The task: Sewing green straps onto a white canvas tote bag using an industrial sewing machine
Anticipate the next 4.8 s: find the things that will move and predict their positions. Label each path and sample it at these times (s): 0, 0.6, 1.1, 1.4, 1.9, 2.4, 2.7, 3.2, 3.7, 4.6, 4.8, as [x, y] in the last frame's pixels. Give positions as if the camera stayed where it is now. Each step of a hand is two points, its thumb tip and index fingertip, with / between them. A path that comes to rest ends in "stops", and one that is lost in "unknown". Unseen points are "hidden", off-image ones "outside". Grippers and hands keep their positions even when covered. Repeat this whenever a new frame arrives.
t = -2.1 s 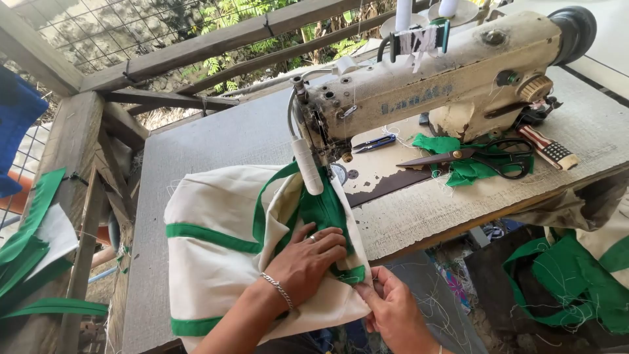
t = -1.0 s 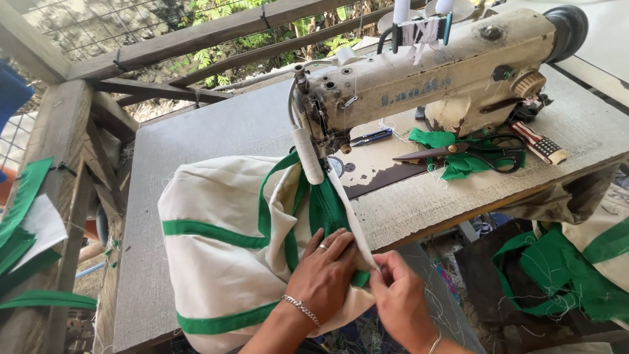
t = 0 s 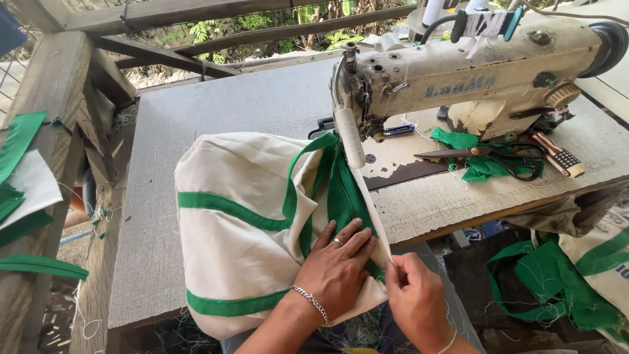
white canvas tote bag with green straps: [277, 224] [273, 222] [275, 225] [280, 222] [280, 221] [276, 216] [278, 214] [280, 217] [275, 213] [278, 211] [281, 213]
left hand: [366, 271]/[375, 239] [361, 261]/[374, 250] [360, 263]/[375, 248] [357, 265]/[374, 243] [368, 280]/[379, 237] [359, 277]/[372, 258] [359, 244]/[369, 233] [365, 250]/[376, 228] [367, 213]/[361, 203] [359, 254]/[368, 245] [365, 259]/[375, 240]
right hand: [390, 267]/[391, 268] [378, 273]/[385, 280] [383, 272]/[372, 265] [390, 269]/[373, 260] [390, 272]/[377, 262] [376, 280]/[373, 274] [375, 276]/[366, 268] [380, 279]/[375, 271] [385, 279]/[383, 277] [375, 286]/[370, 273] [389, 285]/[373, 259]

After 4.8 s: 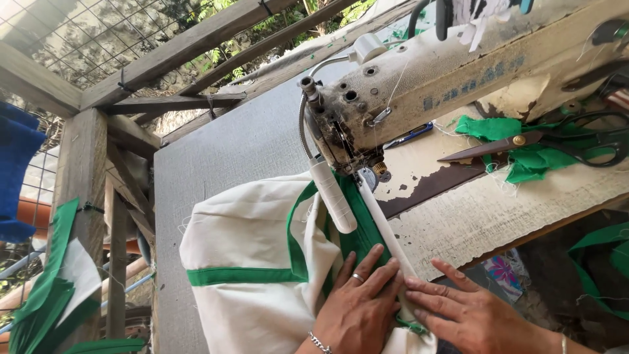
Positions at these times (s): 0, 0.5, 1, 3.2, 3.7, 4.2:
white canvas tote bag with green straps: [290, 268] [287, 257] [289, 243] [300, 283] [287, 279] [298, 289]
left hand: [394, 307]/[403, 281] [384, 272]/[394, 248] [384, 261]/[391, 238] unknown
right hand: [425, 344]/[403, 308] [420, 296]/[396, 283] [415, 282]/[391, 272] [397, 329]/[401, 326] [411, 325]/[394, 300] [425, 308]/[395, 278]

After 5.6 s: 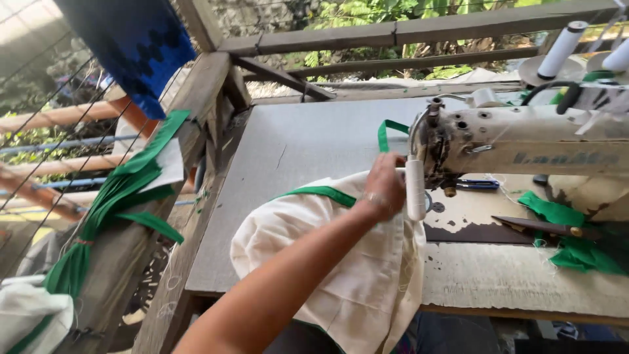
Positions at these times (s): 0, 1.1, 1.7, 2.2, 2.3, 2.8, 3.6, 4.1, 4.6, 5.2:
white canvas tote bag with green straps: [329, 261] [326, 263] [324, 264] [317, 270] [317, 271] [324, 260] [331, 239] [332, 249] [338, 250] [333, 254]
left hand: [405, 177]/[405, 168] [404, 274]/[415, 259] [428, 271]/[416, 260] [400, 271]/[396, 265] [395, 269]/[390, 265] [417, 260]/[423, 254] [404, 257]/[419, 236] [414, 292]/[421, 264] [429, 334]/[421, 274] [429, 313]/[433, 252]

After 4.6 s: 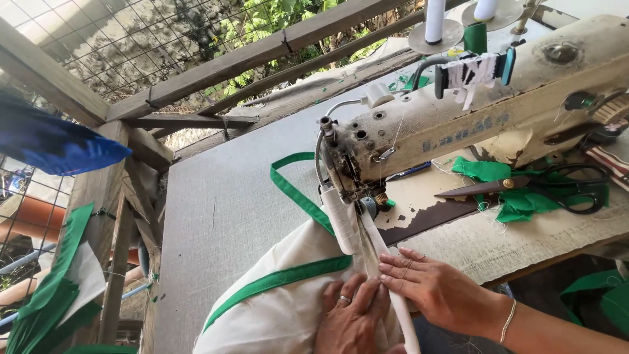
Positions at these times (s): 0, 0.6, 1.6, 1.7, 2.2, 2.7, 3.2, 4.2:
white canvas tote bag with green straps: [295, 298] [291, 305] [295, 293] [294, 288] [297, 291] [299, 277] [290, 262] [280, 284]
left hand: [411, 349]/[385, 283] [408, 318]/[386, 259] [384, 292]/[390, 279] [385, 270]/[383, 253] [379, 272]/[378, 252] [378, 261]/[376, 238] [366, 246]/[364, 229] [374, 296]/[371, 264]
right hand: [399, 290]/[377, 276] [387, 289]/[375, 278] [395, 287]/[378, 286] [395, 289]/[376, 283] [397, 280]/[377, 279] [394, 275]/[375, 270] [379, 250]/[364, 248] [392, 302]/[371, 294]

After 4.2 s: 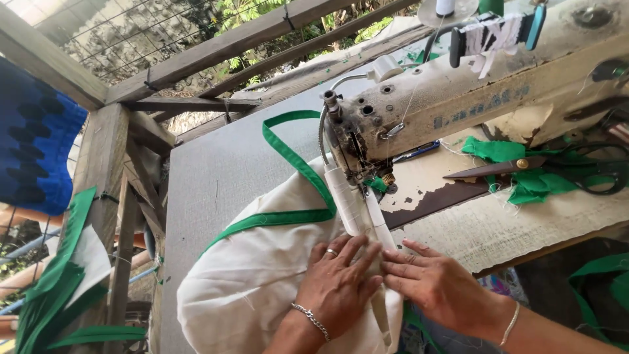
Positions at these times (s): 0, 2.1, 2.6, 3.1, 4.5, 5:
white canvas tote bag with green straps: [285, 265] [267, 293] [265, 281] [257, 282] [257, 287] [274, 290]
right hand: [398, 285]/[377, 277] [362, 344]/[352, 325] outside [379, 235]/[352, 230] [369, 297]/[349, 287] [398, 316]/[377, 304]

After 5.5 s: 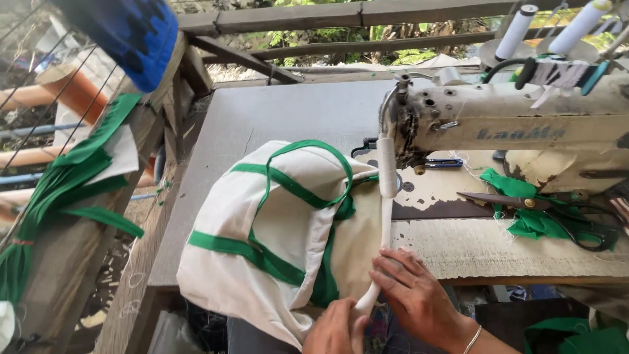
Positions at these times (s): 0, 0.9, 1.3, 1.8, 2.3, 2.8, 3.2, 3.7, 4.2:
white canvas tote bag with green straps: [283, 236] [280, 233] [282, 229] [283, 234] [280, 239] [305, 255] [304, 239] [308, 237] [316, 237]
left hand: [365, 315]/[356, 300] [338, 322]/[335, 313] [343, 314]/[331, 302] [340, 329]/[339, 316] [343, 313]/[343, 325] [409, 319]/[407, 313] [380, 272]/[392, 254] [395, 266]/[401, 244] [393, 254]/[398, 249]
right hand: [382, 286]/[370, 271] [352, 295]/[359, 296] [361, 297]/[366, 299] [347, 288]/[355, 294] [350, 306]/[342, 304] [407, 353]/[391, 324] [383, 347]/[368, 323] [391, 347]/[381, 322] [394, 346]/[386, 320]

